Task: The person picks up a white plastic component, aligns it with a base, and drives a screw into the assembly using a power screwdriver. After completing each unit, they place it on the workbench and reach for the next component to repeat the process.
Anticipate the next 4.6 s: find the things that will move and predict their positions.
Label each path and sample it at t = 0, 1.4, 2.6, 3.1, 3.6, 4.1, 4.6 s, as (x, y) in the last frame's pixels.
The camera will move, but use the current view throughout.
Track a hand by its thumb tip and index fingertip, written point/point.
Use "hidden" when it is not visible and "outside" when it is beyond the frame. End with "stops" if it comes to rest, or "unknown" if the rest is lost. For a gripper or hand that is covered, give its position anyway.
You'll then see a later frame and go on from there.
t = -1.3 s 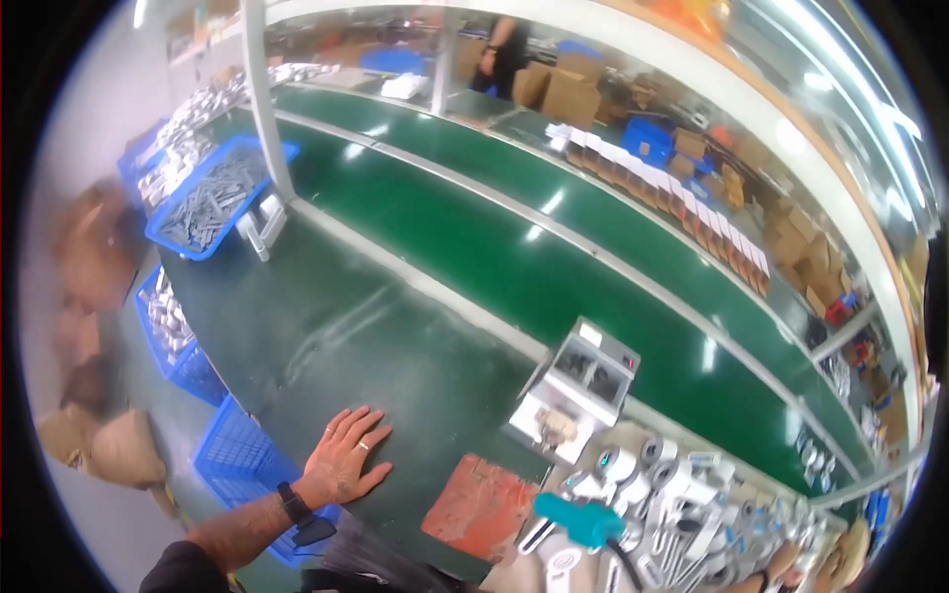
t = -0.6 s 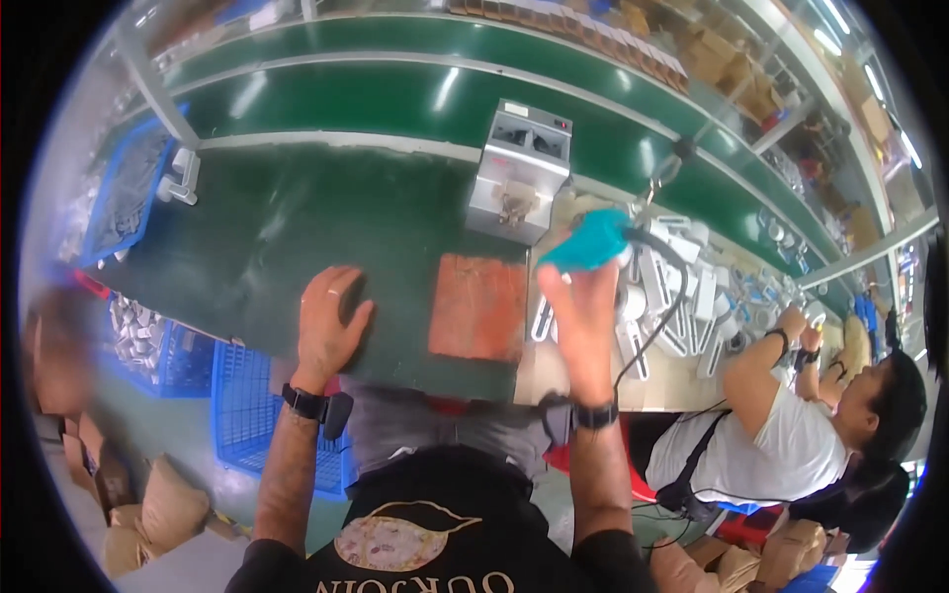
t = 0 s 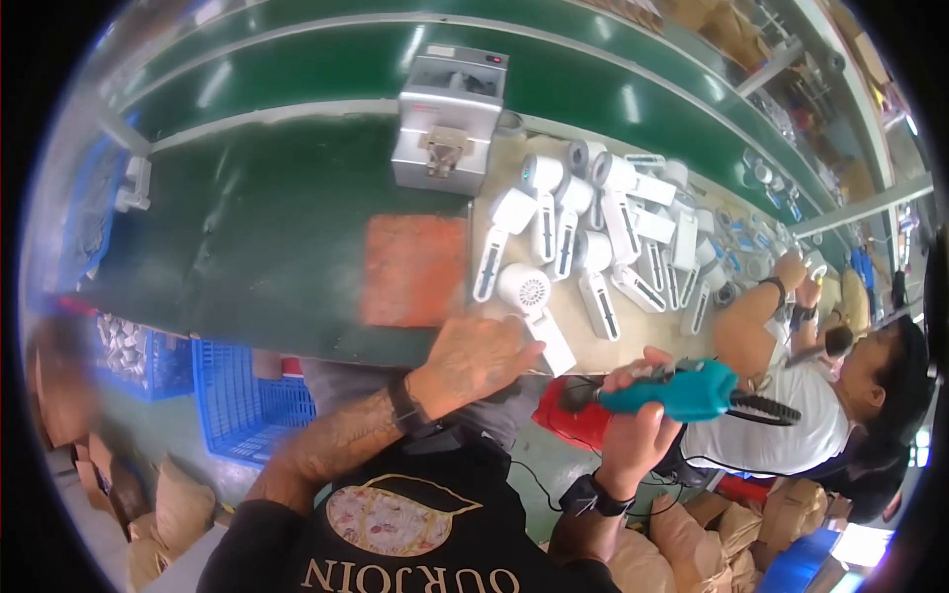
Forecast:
teal electric screwdriver: (667, 393) (608, 288) (589, 251) (542, 218) (535, 234) (569, 215) (524, 99)
white handheld fan: (534, 311) (440, 255) (471, 273) (466, 280) (460, 286) (466, 274) (454, 263)
left hand: (533, 348)/(521, 324) (420, 270)/(421, 242) (456, 287)/(455, 258) (456, 291)/(452, 258) (452, 296)/(439, 269) (453, 287)/(451, 258) (453, 275)/(455, 240)
right hand: (654, 408)/(653, 348) (593, 296)/(560, 256) (578, 254)/(520, 214) (513, 206)/(481, 188) (495, 226)/(474, 194) (532, 184)/(492, 179) (468, 78)/(459, 92)

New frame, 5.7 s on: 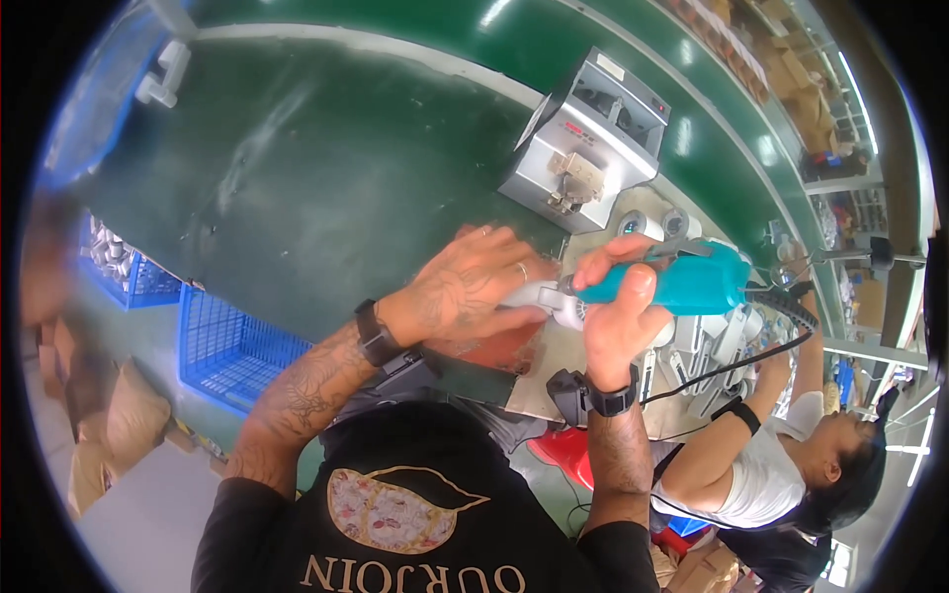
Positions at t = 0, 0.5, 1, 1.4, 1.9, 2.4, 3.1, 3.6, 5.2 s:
teal electric screwdriver: (663, 283) (669, 259) (672, 176) (683, 324) (666, 317) (657, 313) (683, 449) (666, 422) (663, 449)
white handheld fan: (540, 298) (546, 298) (536, 297) (549, 295) (545, 295) (535, 294) (525, 323) (375, 193) (289, 134)
left hand: (534, 315)/(549, 275) (537, 314)/(548, 273) (538, 317)/(553, 279) (532, 302)/(551, 270) (530, 304)/(550, 272) (527, 307)/(550, 277) (498, 338)/(510, 302) (362, 218)/(351, 193) (513, 245)/(506, 209)
right hand: (643, 275)/(615, 243) (656, 241)/(623, 223) (646, 151)/(623, 146) (678, 324)/(639, 264) (647, 314)/(618, 269) (635, 304)/(606, 285) (671, 476)/(656, 398) (654, 446)/(634, 373) (637, 468)/(630, 403)

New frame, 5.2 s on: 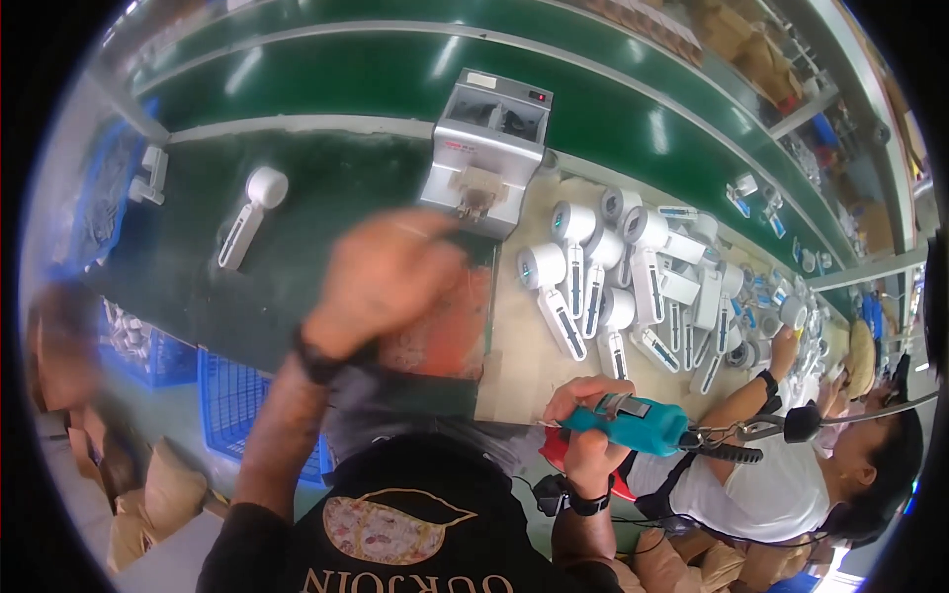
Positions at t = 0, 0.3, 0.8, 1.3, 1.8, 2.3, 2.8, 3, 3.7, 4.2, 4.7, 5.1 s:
teal electric screwdriver: (623, 424) (625, 439) (607, 395) (586, 217) (532, 145) (557, 230) (551, 235) (547, 219) (558, 191) (561, 266) (549, 275) (645, 373)
white handheld fan: (549, 294) (546, 281) (496, 306) (490, 300) (473, 300) (478, 297) (475, 296) (484, 297) (480, 295) (479, 297) (474, 296) (484, 319)
left hand: (426, 259)/(414, 230) (567, 333)/(560, 294) (467, 323)/(482, 288) (471, 307)/(473, 274) (475, 320)/(480, 283) (468, 314)/(475, 278) (467, 315)/(471, 281) (473, 312)/(476, 281) (461, 302)/(467, 275) (463, 305)/(475, 277) (463, 305)/(474, 275) (460, 326)/(476, 298)
right hand: (586, 447)/(580, 384) (589, 462)/(581, 395) (569, 418)/(561, 356) (579, 206)/(537, 174) (499, 129)/(489, 138) (518, 223)/(510, 207) (507, 236)/(502, 236) (513, 216)/(506, 221) (520, 176)/(504, 172) (524, 264)/(513, 236) (506, 277)/(502, 270) (667, 389)/(619, 324)

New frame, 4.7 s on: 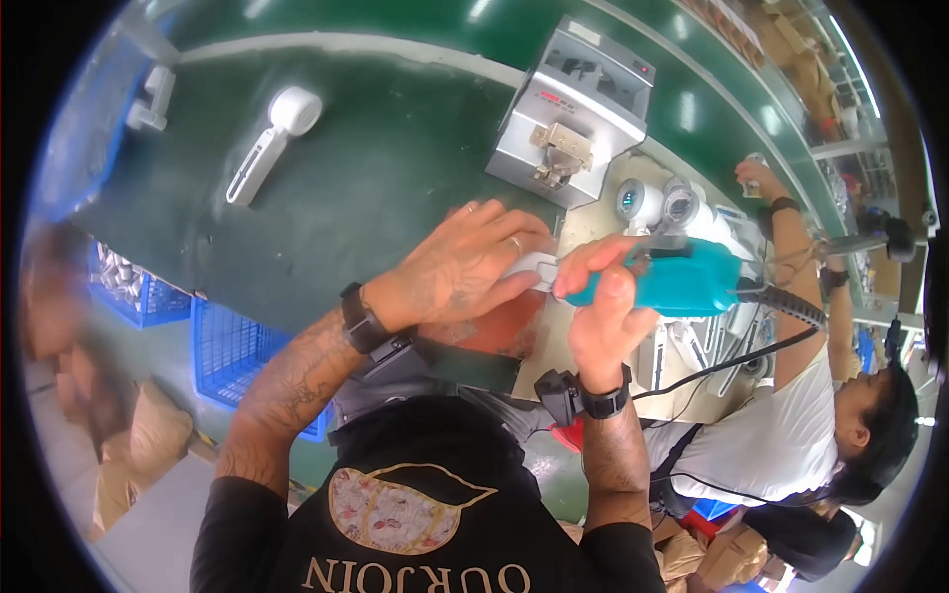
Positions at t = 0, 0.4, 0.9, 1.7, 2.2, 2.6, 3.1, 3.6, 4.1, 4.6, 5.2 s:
teal electric screwdriver: (655, 280) (717, 392) (693, 426) (677, 419) (681, 423) (683, 446) (703, 401) (671, 118) (679, 203) (667, 247) (677, 212)
white handheld fan: (537, 270) (545, 296) (466, 240) (307, 142) stops
white handheld fan: (681, 209) (681, 209) (681, 209) (681, 209) (681, 209) (691, 255) (597, 280) (525, 282) (537, 271) stops
left hand: (525, 279)/(541, 247) (518, 301)/(542, 274) (443, 266)/(445, 229) (297, 163)/(286, 141) (681, 261)/(640, 236) (694, 261)/(663, 231) (564, 288)/(570, 260) (536, 294)/(547, 252) (532, 287)/(546, 245) (535, 293)/(543, 252) (534, 286)/(534, 253)
right hand: (618, 275)/(597, 259) (737, 413)/(698, 338) (686, 457)/(666, 375) (657, 447)/(639, 369) (660, 452)/(642, 379) (662, 468)/(649, 398) (709, 426)/(665, 348) (649, 88)/(615, 89) (648, 175)/(615, 162) (648, 233)/(617, 207) (659, 186)/(621, 176)

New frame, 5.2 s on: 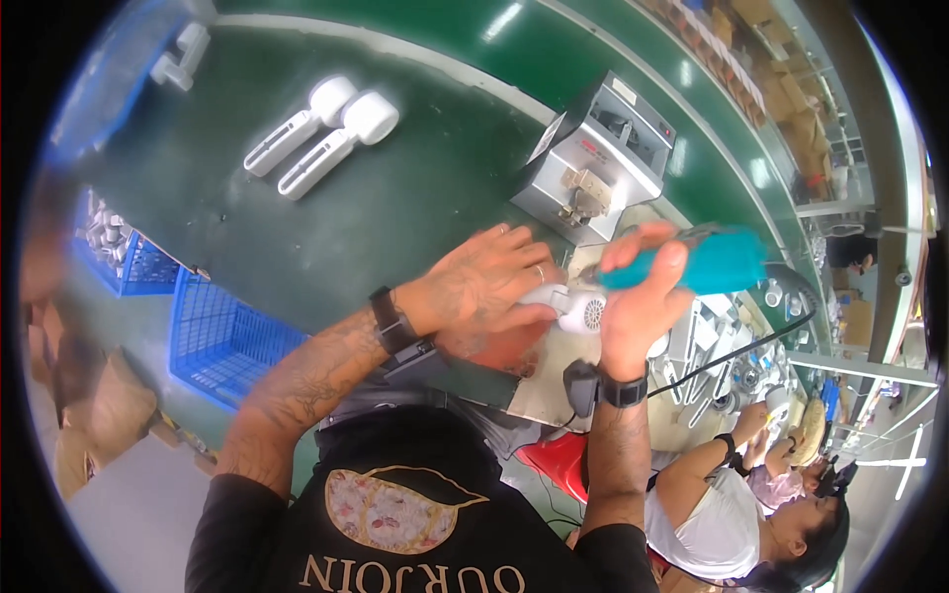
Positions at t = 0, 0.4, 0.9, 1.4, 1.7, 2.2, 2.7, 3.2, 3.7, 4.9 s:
teal electric screwdriver: (685, 264) (668, 192) (679, 335) (666, 322) (657, 311) (691, 442) (684, 462) (677, 470) (692, 410) (643, 353)
white handheld fan: (558, 302) (539, 296) (550, 299) (548, 300) (542, 295) (437, 221) (355, 159) stops
left hand: (544, 312)/(546, 282) (538, 311)/(545, 280) (536, 307)/(542, 280) (538, 309)/(551, 283) (535, 303)/(547, 275) (423, 246)/(425, 218) (617, 290)/(602, 266) (633, 302)/(612, 276) (546, 334)/(555, 309) (543, 338)/(544, 307)
right hand: (676, 242)/(641, 227) (656, 163)/(628, 161) (683, 331)/(643, 284) (664, 321)/(631, 285) (639, 304)/(614, 288) (704, 474)/(663, 408) (672, 484)/(647, 426) (661, 494)/(641, 433) (685, 435)/(648, 368) (617, 369)/(602, 286)

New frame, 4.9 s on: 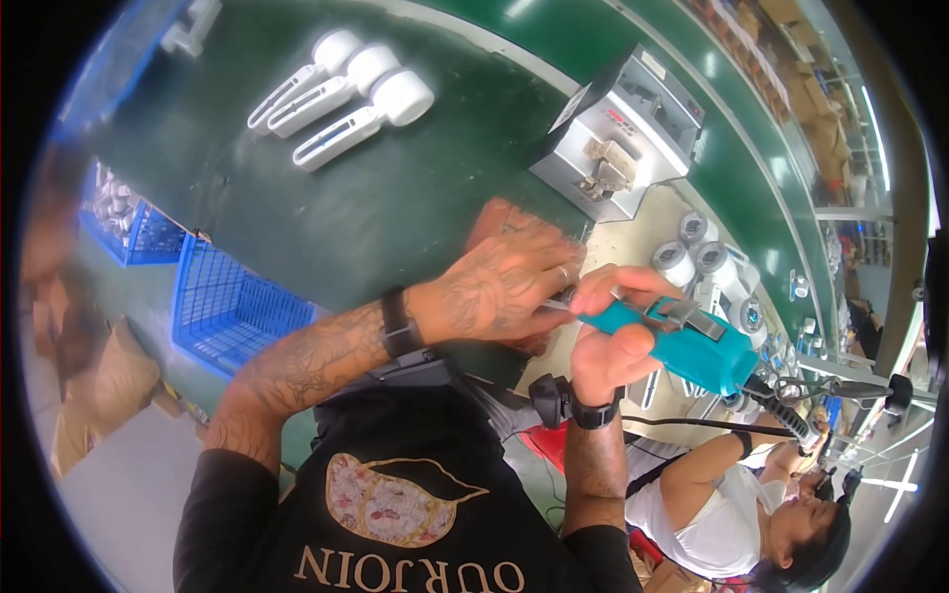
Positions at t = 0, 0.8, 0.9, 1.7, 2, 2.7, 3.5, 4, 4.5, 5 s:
teal electric screwdriver: (667, 337) (671, 339) (668, 341) (738, 263) (722, 168) (711, 287) (689, 273) (716, 162) (719, 289) (688, 299)
left hand: (558, 315)/(560, 283) (560, 316)/(565, 286) (560, 316)/(564, 286) (566, 301)/(569, 268) (562, 310)/(569, 273) (561, 300)/(577, 259) (554, 297)/(567, 258) (563, 295)/(577, 257) (554, 283)/(579, 258) (555, 284)/(574, 258)
right hand: (641, 352)/(626, 262) (655, 350)/(627, 265) (648, 353)/(626, 265) (767, 257)/(713, 202) (716, 138)/(678, 129) (706, 276)/(667, 228) (671, 255)/(642, 246) (705, 134)/(675, 127) (710, 272)/(669, 234) (674, 290)/(643, 260)

